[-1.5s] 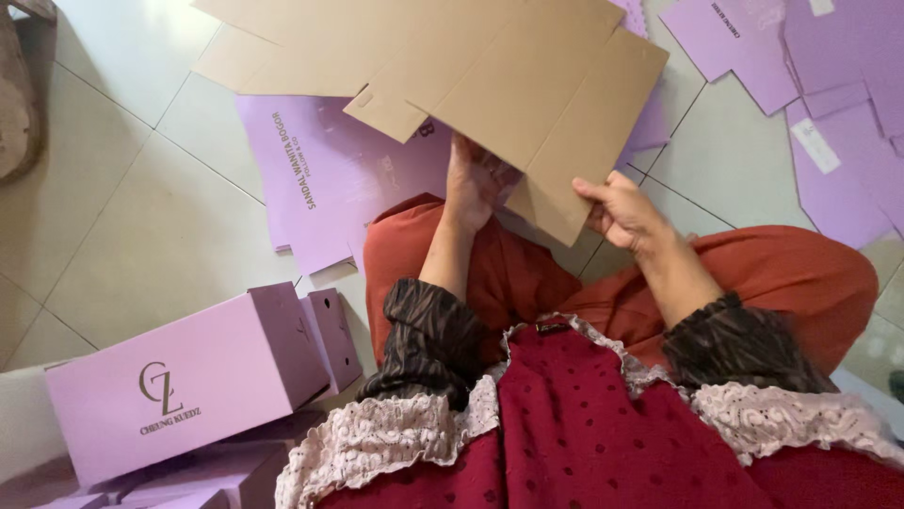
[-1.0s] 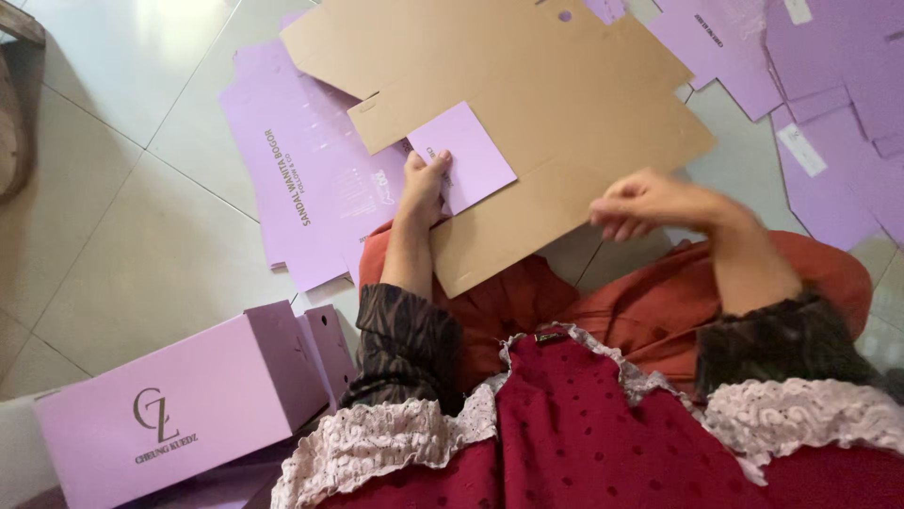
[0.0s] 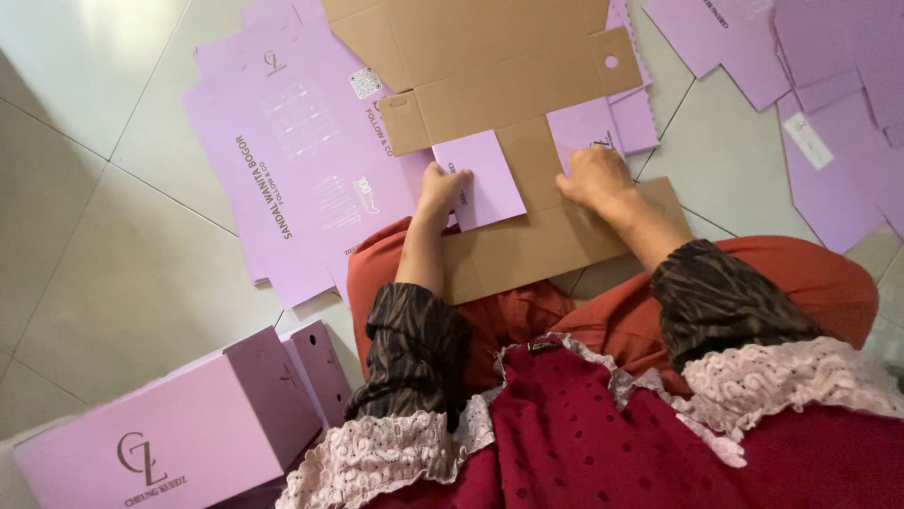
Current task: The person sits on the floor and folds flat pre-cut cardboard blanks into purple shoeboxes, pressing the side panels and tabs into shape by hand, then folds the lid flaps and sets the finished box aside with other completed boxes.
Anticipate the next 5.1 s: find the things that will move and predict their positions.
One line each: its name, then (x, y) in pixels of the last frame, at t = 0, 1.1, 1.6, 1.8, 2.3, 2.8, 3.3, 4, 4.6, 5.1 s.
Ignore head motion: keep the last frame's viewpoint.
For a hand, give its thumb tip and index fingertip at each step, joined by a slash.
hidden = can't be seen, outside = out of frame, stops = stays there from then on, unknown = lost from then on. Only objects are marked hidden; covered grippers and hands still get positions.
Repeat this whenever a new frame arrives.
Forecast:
purple and brown cardboard shoebox blank: (508, 113) (514, 131) (513, 128) (513, 126) (508, 121) (508, 116) (503, 120) (524, 111) (508, 99) (501, 98)
left hand: (466, 168)/(453, 162) (412, 140)/(393, 107) (413, 135)/(393, 94) (413, 137)/(395, 94) (414, 125)/(391, 91) (431, 113)/(431, 102) (477, 132)/(447, 112) (417, 160)/(420, 80) (494, 219)/(512, 162) (504, 193)/(504, 171)
right hand: (561, 171)/(575, 168) (624, 70)/(627, 70) (623, 74)/(625, 68) (626, 69)/(617, 65) (601, 70)/(608, 57) (563, 106)/(583, 74) (550, 130)/(567, 79) (600, 139)/(612, 73) (570, 233)/(535, 168) (559, 222)/(535, 171)

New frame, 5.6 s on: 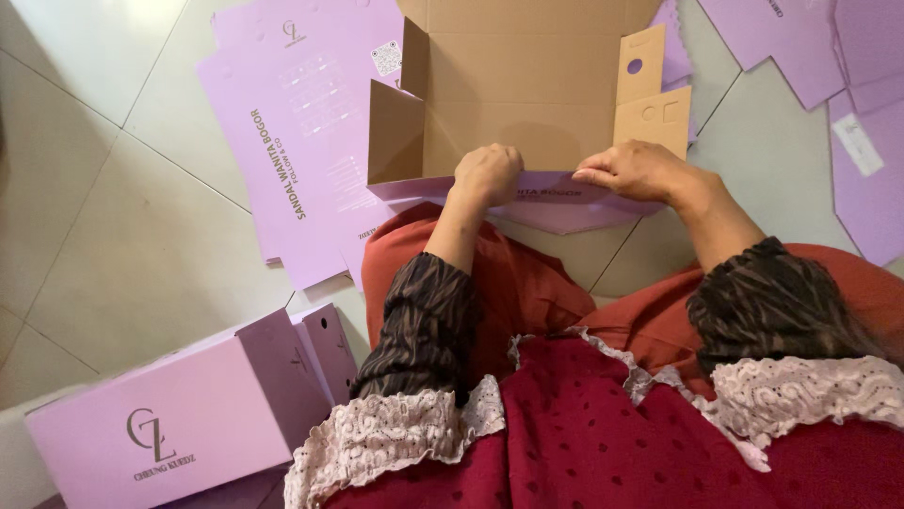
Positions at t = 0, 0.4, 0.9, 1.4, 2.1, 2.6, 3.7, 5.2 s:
purple and brown cardboard shoebox blank: (520, 88) (522, 88) (504, 97) (495, 108) (484, 109) (486, 114) (488, 117) (461, 133)
left hand: (505, 176)/(513, 171) (503, 184)/(521, 180) (556, 235)/(562, 214) (591, 224)/(572, 229) (566, 243)/(549, 251) (565, 249)/(558, 254) (572, 246)/(568, 237) (549, 201)/(535, 204)
right hand: (578, 178)/(579, 176) (598, 174)/(599, 172) (635, 152)/(629, 132) (643, 147)/(636, 127) (643, 151)/(634, 129) (645, 142)/(641, 112) (647, 151)/(644, 129) (566, 189)/(564, 195)

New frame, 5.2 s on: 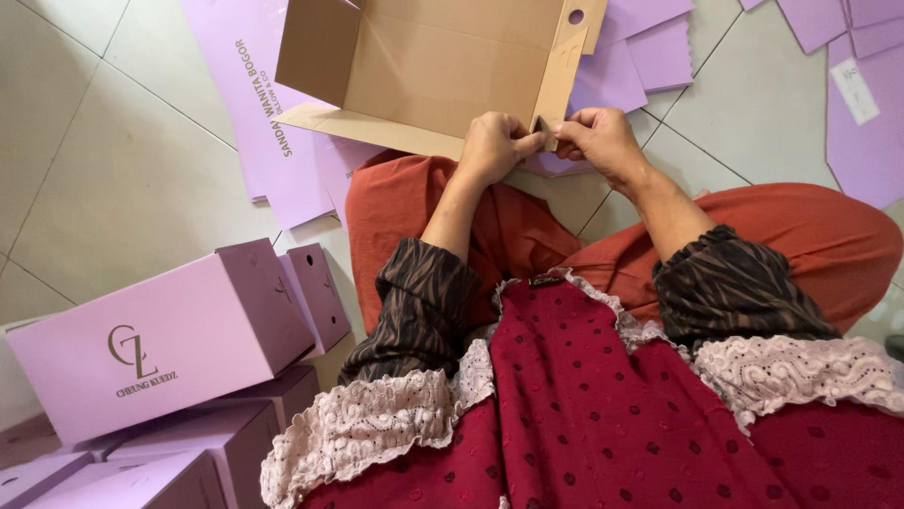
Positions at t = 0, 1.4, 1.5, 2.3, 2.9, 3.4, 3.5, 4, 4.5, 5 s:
purple and brown cardboard shoebox blank: (449, 64) (442, 23) (448, 14) (637, 62) (647, 135) (638, 181) (628, 184) (613, 178) stops
left hand: (540, 138)/(526, 144) (521, 114)/(528, 103) (517, 106)/(527, 94) (450, 86)/(425, 54) (561, 216)/(547, 205) (531, 248)/(533, 244) (530, 251)/(529, 245) (536, 261)/(527, 254) (544, 260)/(527, 255) (539, 249)/(526, 249)
right hand: (558, 126)/(556, 133) (563, 106)/(563, 77) (581, 91)/(604, 11) (639, 141)/(650, 121) (612, 220)/(639, 194) (574, 259)/(599, 248) (568, 264)/(591, 262) (575, 269)/(581, 290) (568, 263)/(575, 289) (559, 264)/(567, 285)

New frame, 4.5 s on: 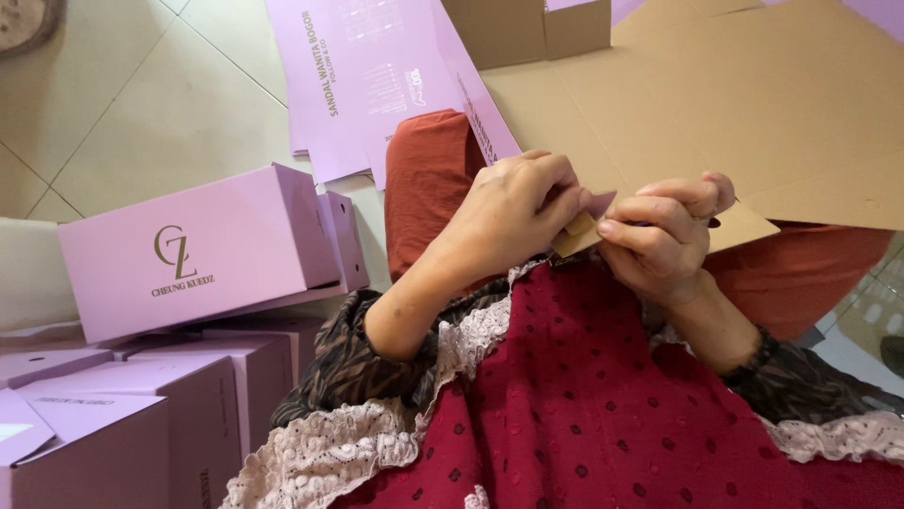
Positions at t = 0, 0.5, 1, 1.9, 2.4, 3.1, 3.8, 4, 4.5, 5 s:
purple and brown cardboard shoebox blank: (657, 102) (654, 108) (645, 110) (639, 106) (641, 105) (631, 113) (633, 115) (633, 108) stops
left hand: (579, 193)/(561, 193) (574, 187)/(558, 192) (564, 185)/(547, 192) (554, 184)/(538, 193) (550, 195)/(536, 198) (542, 188)/(525, 197) (539, 186)/(524, 199) (538, 184)/(524, 198) (537, 183)/(525, 199) (541, 189)/(533, 195)
right hand: (599, 213)/(607, 232) (589, 214)/(599, 229) (572, 216)/(583, 229) (564, 226)/(579, 229) (550, 231)/(564, 233) (548, 230)/(559, 232) (549, 227)/(558, 230) (548, 226)/(558, 230) (546, 226)/(554, 236) (548, 218)/(555, 228)

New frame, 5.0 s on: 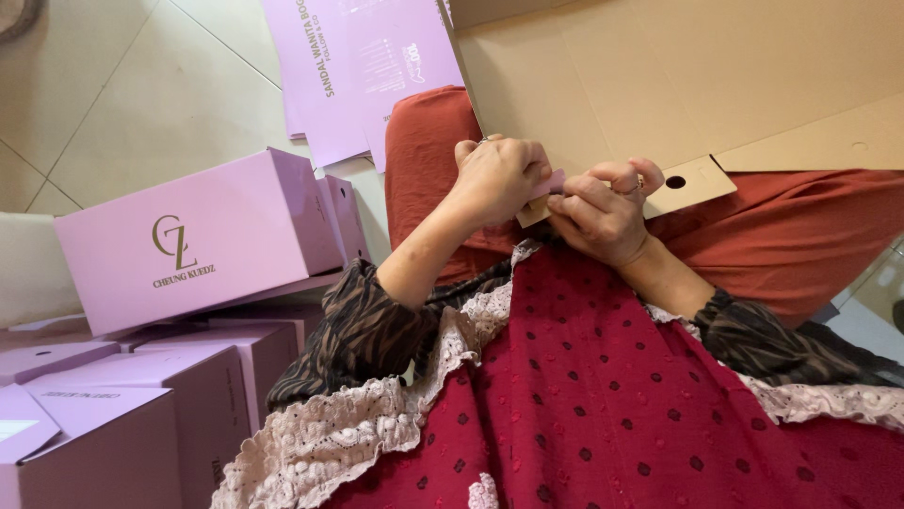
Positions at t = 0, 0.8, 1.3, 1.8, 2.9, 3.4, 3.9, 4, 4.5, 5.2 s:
purple and brown cardboard shoebox blank: (643, 78) (642, 63) (636, 43) (631, 58) (647, 40) (603, 4) outside outside outside outside
left hand: (545, 168)/(537, 174) (523, 202)/(543, 167) (537, 196)/(536, 171) (529, 203)/(525, 176) (524, 164)/(520, 160) (539, 128)/(531, 124) (585, 93)/(579, 95) (601, 87)/(596, 84) (484, 30)/outside (502, 62)/(496, 3)
right hand: (552, 197)/(560, 207) (569, 179)/(560, 152) (536, 183)/(539, 190) (544, 189)/(554, 182) (557, 163)/(560, 143) (665, 136)/(681, 112) unknown

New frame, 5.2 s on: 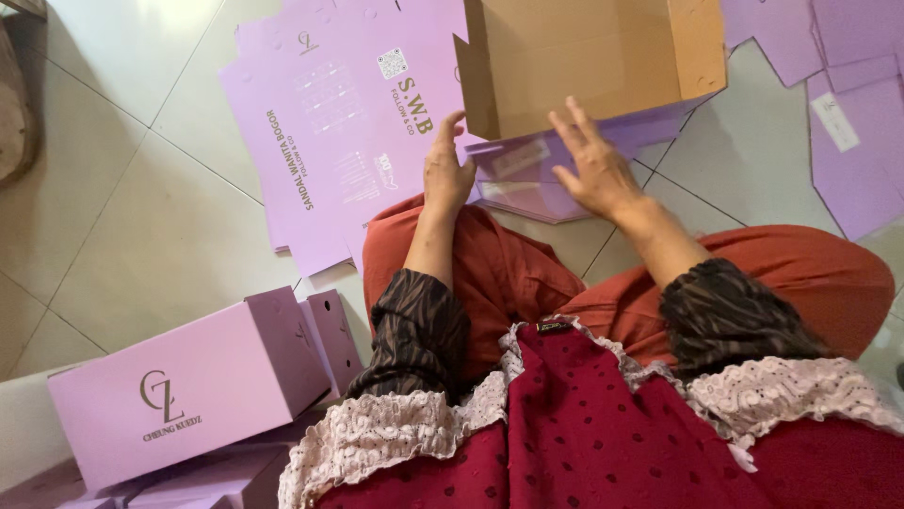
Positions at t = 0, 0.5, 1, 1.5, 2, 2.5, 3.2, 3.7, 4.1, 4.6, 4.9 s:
purple and brown cardboard shoebox blank: (579, 64) (590, 62) (602, 39) (605, 36) (467, 67) (470, 70) (483, 79) (467, 77) (494, 70) (484, 72) (480, 76)
left hand: (473, 157)/(460, 109) (492, 167)/(492, 128) (494, 167)/(474, 117) (480, 128)/(465, 105) (482, 159)/(483, 149) (476, 167)/(473, 149) (476, 167)/(450, 113) (520, 175)/(514, 164) (529, 176)/(529, 172) (548, 200)/(516, 152) (540, 183)/(535, 153)
right hand: (561, 168)/(562, 111) (549, 182)/(569, 165) (598, 137)/(635, 121) (649, 139)/(693, 124) (588, 181)/(598, 159) (595, 169)/(607, 154) (612, 157)/(626, 144) (578, 173)/(590, 158) (591, 139)/(609, 139) (558, 175)/(567, 167) (573, 177)/(568, 170)

